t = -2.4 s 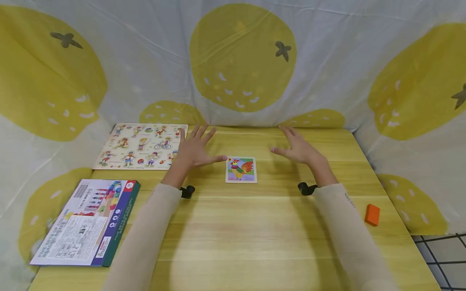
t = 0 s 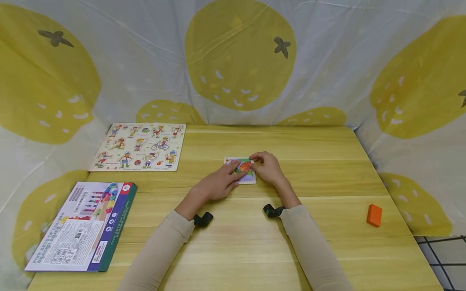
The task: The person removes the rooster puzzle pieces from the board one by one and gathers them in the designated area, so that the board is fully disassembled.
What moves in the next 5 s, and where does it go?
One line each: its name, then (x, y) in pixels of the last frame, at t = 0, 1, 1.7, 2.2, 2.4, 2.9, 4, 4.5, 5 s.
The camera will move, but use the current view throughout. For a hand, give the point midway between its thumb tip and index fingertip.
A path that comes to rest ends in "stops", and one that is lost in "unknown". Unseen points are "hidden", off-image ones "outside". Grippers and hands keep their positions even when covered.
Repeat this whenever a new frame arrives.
green and orange corner puzzle piece: (248, 162) (248, 162) (248, 161) (247, 160) (251, 158) (275, 155) (295, 158) stops
right hand: (246, 162) (245, 161) (245, 160) (244, 160) (249, 157) (272, 155) (293, 158) (294, 157) (289, 157)

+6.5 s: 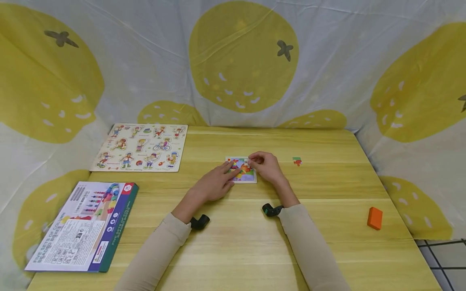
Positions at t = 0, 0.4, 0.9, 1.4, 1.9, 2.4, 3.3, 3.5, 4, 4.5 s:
light blue and green puzzle piece: (241, 161) (241, 161) (241, 161) (241, 161) (242, 160) (241, 159) (264, 155) (272, 154) (284, 157) (285, 160)
right hand: (243, 160) (241, 161) (241, 162) (239, 162) (239, 161) (240, 157) (265, 154) (273, 154) (284, 155) (285, 159)

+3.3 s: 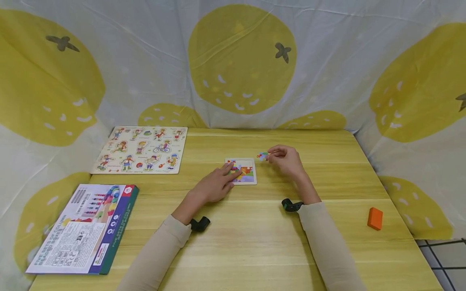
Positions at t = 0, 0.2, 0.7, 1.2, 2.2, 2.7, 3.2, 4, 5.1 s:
light blue and green puzzle piece: (263, 156) (271, 155) (283, 158) (284, 161) stops
right hand: (264, 155) (272, 155) (284, 156) (284, 160) (284, 154) (258, 156) (240, 159) (232, 162) (230, 164)

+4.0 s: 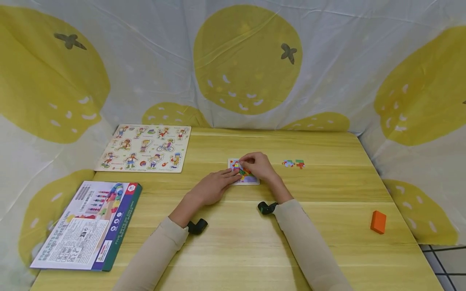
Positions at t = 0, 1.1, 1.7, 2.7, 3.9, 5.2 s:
rooster head puzzle piece: (234, 163) (234, 163) (233, 163) (251, 157) (276, 162) hidden
right hand: (235, 163) (233, 164) (231, 164) (248, 156) (273, 160) (264, 161)

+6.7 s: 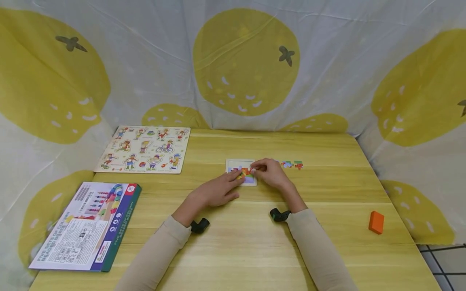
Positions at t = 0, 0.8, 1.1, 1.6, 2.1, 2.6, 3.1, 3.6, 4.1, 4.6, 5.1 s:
orange rooster tail puzzle piece: (248, 171) (248, 171) (248, 171) (249, 172) (249, 170) (250, 170) (271, 168) (291, 173) (300, 174) stops
right hand: (247, 170) (247, 171) (247, 171) (247, 170) (247, 169) (248, 169) (268, 167) (290, 172) (301, 173) stops

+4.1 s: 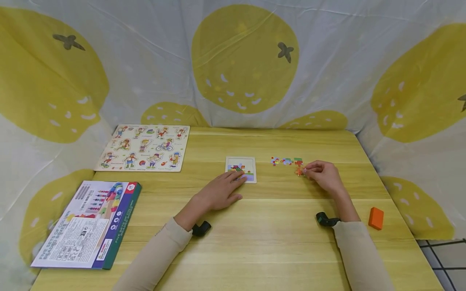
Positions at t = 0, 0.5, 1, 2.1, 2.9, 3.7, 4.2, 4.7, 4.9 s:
right hand: (300, 170) (299, 171) (300, 171) (268, 160) (242, 165) (240, 166) stops

